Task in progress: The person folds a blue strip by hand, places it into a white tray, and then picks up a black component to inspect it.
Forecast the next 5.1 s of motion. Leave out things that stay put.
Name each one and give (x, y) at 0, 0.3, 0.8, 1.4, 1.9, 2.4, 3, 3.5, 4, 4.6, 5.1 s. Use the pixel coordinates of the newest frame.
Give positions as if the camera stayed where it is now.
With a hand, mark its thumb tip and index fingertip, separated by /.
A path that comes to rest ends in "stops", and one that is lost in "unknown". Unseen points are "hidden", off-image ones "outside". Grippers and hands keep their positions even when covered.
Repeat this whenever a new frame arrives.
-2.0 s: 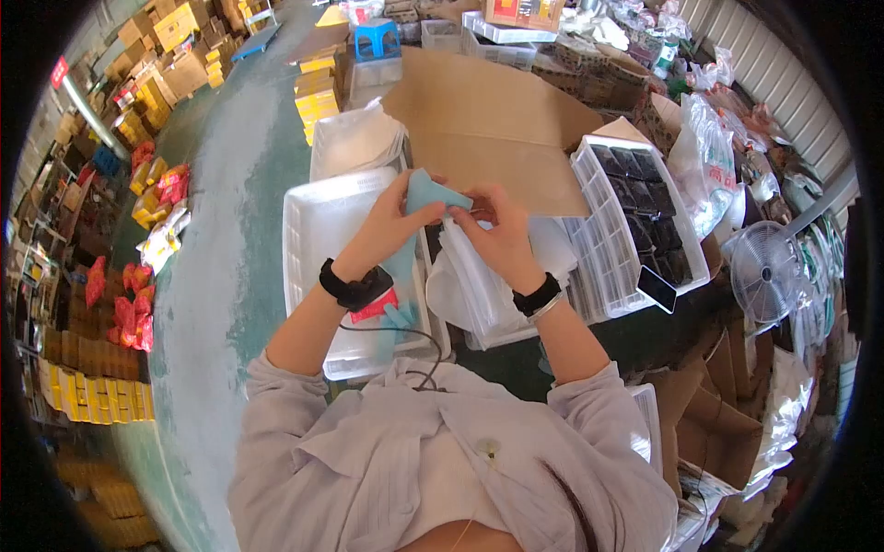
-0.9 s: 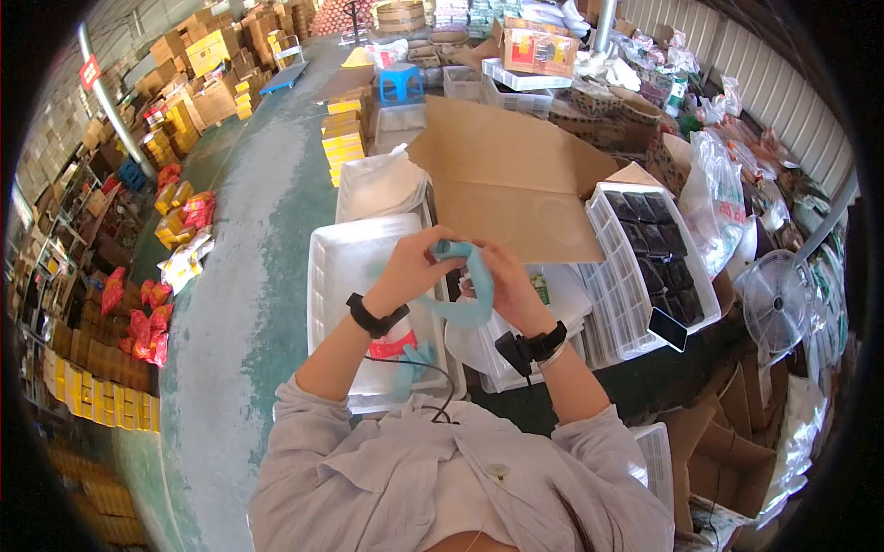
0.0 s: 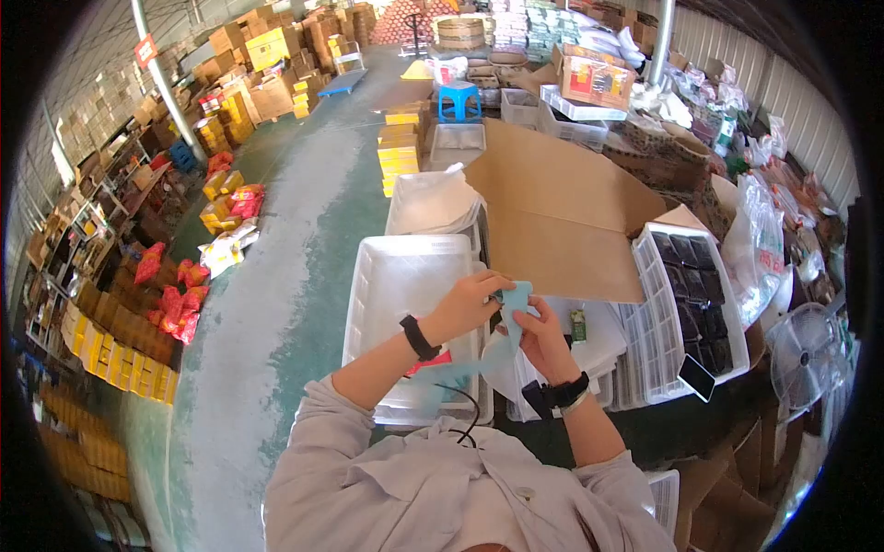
light blue strip: (515, 302) (518, 301) (513, 301) (513, 299) (509, 298) (513, 314) (507, 330) (512, 327) (516, 328) (517, 334) (519, 337)
left hand: (498, 303)/(511, 285) (505, 305)/(504, 286) (512, 324)/(520, 281) (509, 317)/(506, 260) (509, 296)/(498, 273) (515, 321)/(513, 300) (508, 325)/(513, 309) (520, 344)/(530, 308) (516, 345)/(532, 307) (519, 349)/(536, 306) (522, 354)/(541, 310)
right hand: (519, 311)/(515, 299) (527, 307)/(521, 304) (524, 306)/(518, 304) (534, 327)/(540, 319) (508, 334)/(508, 317) (513, 329)/(511, 301) (524, 325)/(516, 314) (528, 319)/(525, 296) (521, 328)/(521, 300) (522, 325)/(525, 298) (528, 323)/(531, 295)

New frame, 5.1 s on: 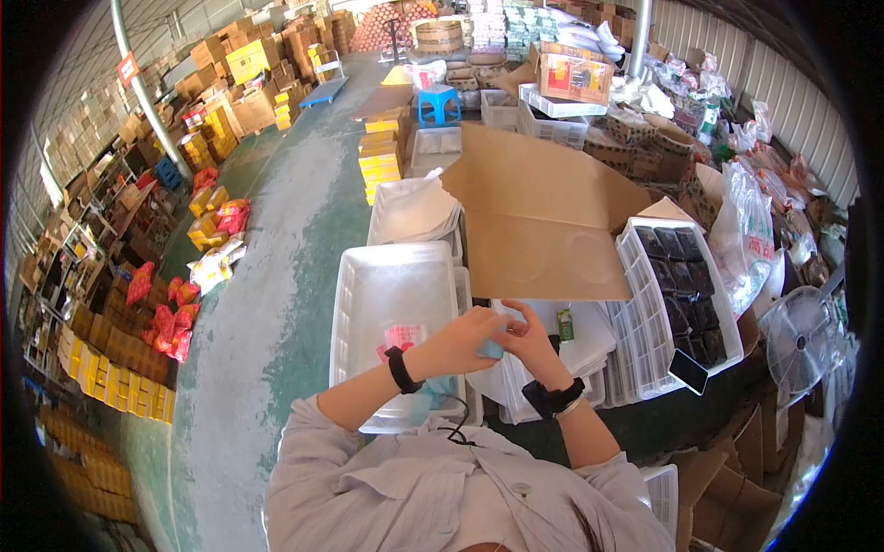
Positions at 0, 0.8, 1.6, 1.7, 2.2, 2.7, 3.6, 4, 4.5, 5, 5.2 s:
light blue strip: (492, 346) (493, 344) (495, 344) (494, 344) (493, 343) (493, 345) (497, 351) (491, 329) (495, 327) (501, 335) (481, 327)
left hand: (496, 363)/(512, 318) (496, 362)/(511, 318) (498, 363)/(510, 319) (497, 365)/(510, 321) (498, 363)/(509, 318) (495, 366)/(507, 322) (498, 371)/(509, 329) (498, 347)/(497, 311) (501, 343)/(497, 312) (489, 352)/(492, 318) (500, 360)/(496, 311)
right hand: (501, 332)/(503, 303) (500, 333)/(504, 304) (503, 336)/(504, 304) (499, 339)/(505, 305) (502, 335)/(505, 302) (498, 341)/(504, 304) (490, 343)/(487, 310) (509, 338)/(488, 324) (501, 342)/(488, 324) (536, 331)/(531, 313) (501, 344)/(491, 326)

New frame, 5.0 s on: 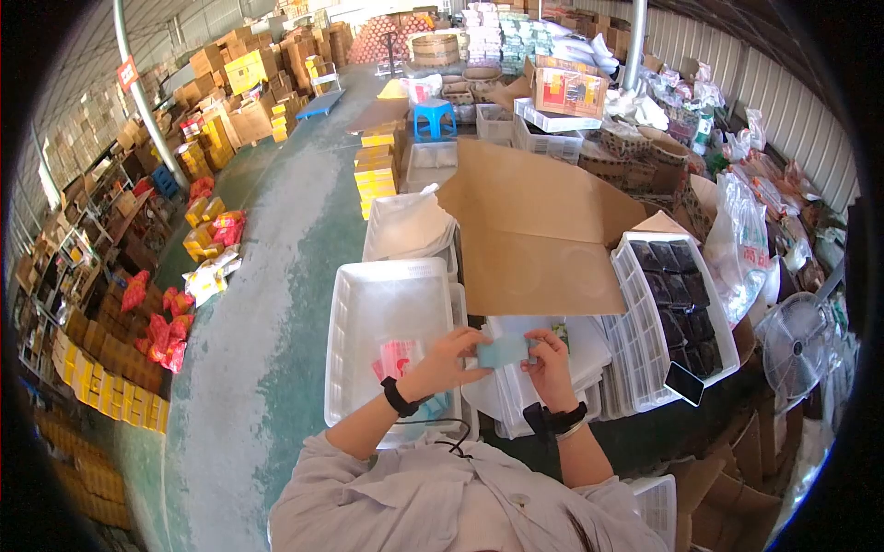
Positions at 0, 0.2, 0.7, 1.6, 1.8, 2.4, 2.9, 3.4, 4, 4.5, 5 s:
light blue strip: (497, 353) (478, 346) (488, 360) (491, 374) (491, 366) (488, 350) (479, 369) (501, 373) (488, 385) (499, 377) (481, 357)
left hand: (485, 371)/(489, 337) (497, 378)/(492, 330) (504, 378)/(504, 334) (492, 399)/(503, 350) (495, 377)/(498, 327) (483, 359)/(480, 324) (491, 377)/(489, 330) (493, 409)/(503, 359) (487, 381)/(497, 339) (500, 376)/(496, 340) (478, 343)/(480, 341)
right hand: (532, 349)/(527, 331) (497, 363)/(487, 345) (488, 380)/(482, 355) (495, 357)/(490, 346) (479, 377)/(482, 355) (514, 359)/(512, 352) (482, 366)/(480, 349) (502, 350)/(503, 349) (474, 405)/(480, 377) (490, 381)/(492, 357) (488, 378)/(488, 364)

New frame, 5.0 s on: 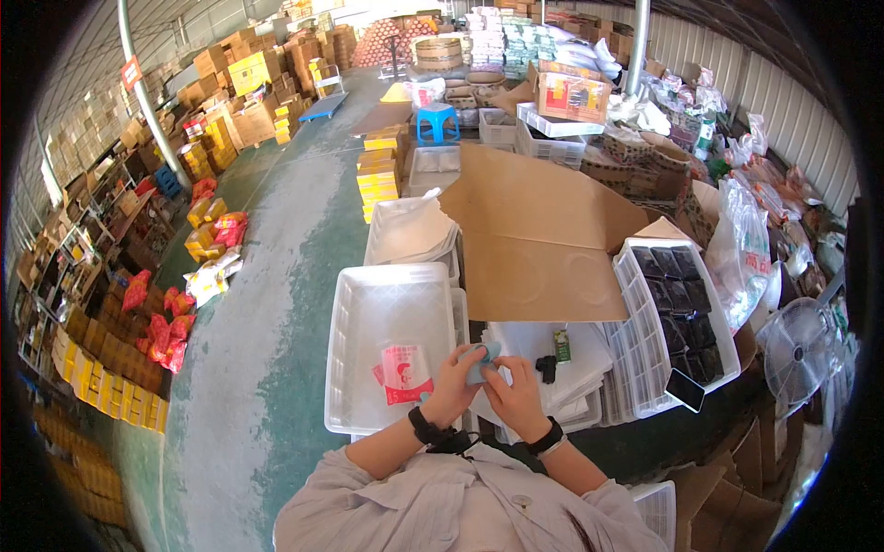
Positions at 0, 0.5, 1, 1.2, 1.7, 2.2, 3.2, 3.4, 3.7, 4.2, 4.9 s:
light blue strip: (482, 364) (493, 377) (499, 376) (485, 376) (495, 370) (487, 376) (486, 369) (486, 372) (483, 366) (487, 366) (492, 375)
left hand: (479, 350)/(482, 347) (476, 379)/(490, 364) (485, 372)/(497, 357) (475, 361)/(488, 355) (487, 370)/(495, 358) (494, 383)/(495, 359) (495, 373)/(492, 356) (491, 368)/(490, 356) (494, 371)/(491, 357) (495, 373)/(484, 345) (483, 384)/(488, 363)
right hand: (489, 385)/(489, 371) (564, 336)/(566, 331) (513, 356)/(524, 337) (489, 402)/(498, 366) (499, 385)/(502, 366) (493, 393)/(497, 376) (491, 383)/(500, 363) (487, 383)/(500, 361) (482, 385)/(496, 356) (496, 376)/(493, 354) (569, 358)/(567, 348)

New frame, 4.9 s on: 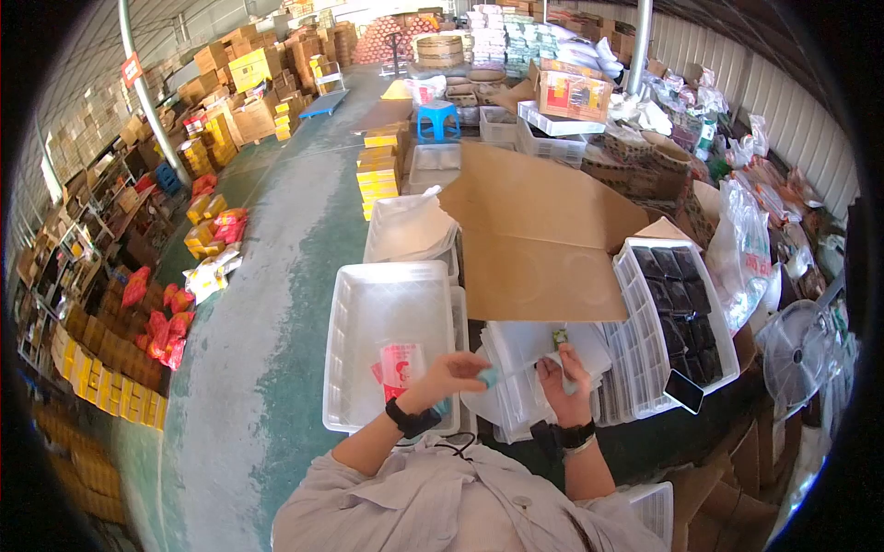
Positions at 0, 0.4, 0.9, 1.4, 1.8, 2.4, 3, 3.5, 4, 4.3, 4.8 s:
light blue strip: (490, 375) (491, 370) (509, 353) (500, 382) (501, 372) (489, 374) (475, 389) (398, 399) hidden hidden hidden
left hand: (481, 385)/(487, 363) (492, 376)/(501, 369) (487, 369)/(497, 368) (488, 376)/(497, 379) (493, 380)/(496, 365) (481, 374)/(487, 360) (477, 399)/(474, 382) (402, 404)/(393, 399) (390, 398)/(388, 400) (403, 349)/(405, 362) (541, 356)/(541, 358)
right hand: (568, 359)/(566, 348) (506, 375)/(509, 359) (511, 383)/(517, 378) (495, 391)/(501, 370) (501, 382)/(503, 364) (499, 373)/(499, 361) (479, 389)/(478, 374) (513, 422)/(511, 423) (513, 437)/(512, 439) (555, 405)/(545, 415) (598, 490)/(601, 487)

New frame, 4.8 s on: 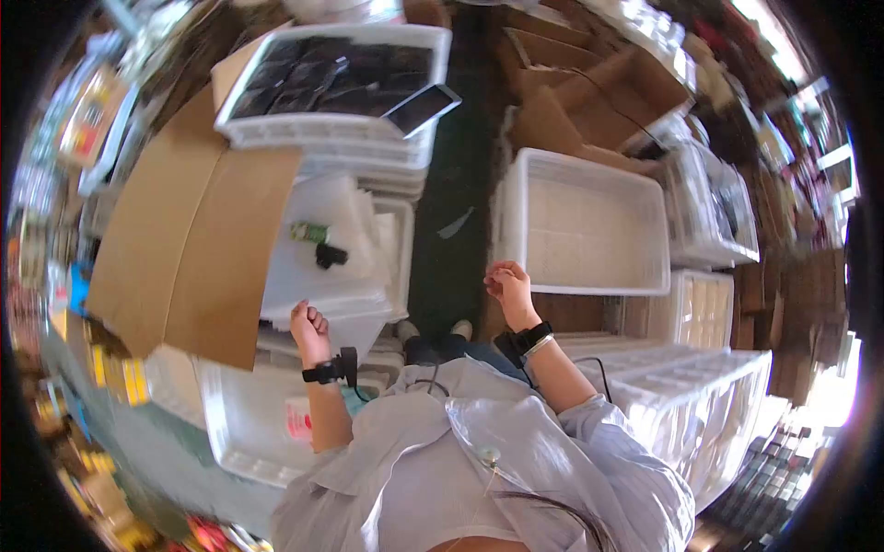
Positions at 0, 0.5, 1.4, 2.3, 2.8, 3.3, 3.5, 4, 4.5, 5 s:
white crate of bagged beige sheets: (698, 421) (698, 421) (698, 421) (705, 458) (713, 471) (705, 475) (707, 477) (720, 468) (718, 407) (718, 407)
left hand: (303, 302)/(305, 300) (410, 235)/(404, 223) (526, 200)/(528, 196) (585, 233)/(587, 234) (676, 310)/(685, 292) (642, 452)/(650, 426) (641, 452)/(651, 425) (635, 446)/(653, 430) (509, 179)/(512, 175) (310, 259)/(302, 265)
right hand: (497, 268)/(494, 262) (557, 273)/(557, 264) (638, 369)/(642, 355) (654, 436)/(654, 439) (645, 480)/(663, 486) (627, 496)/(624, 510) (628, 496)/(628, 508) (625, 501)/(636, 506) (620, 305)/(613, 315) (480, 222)/(478, 207)

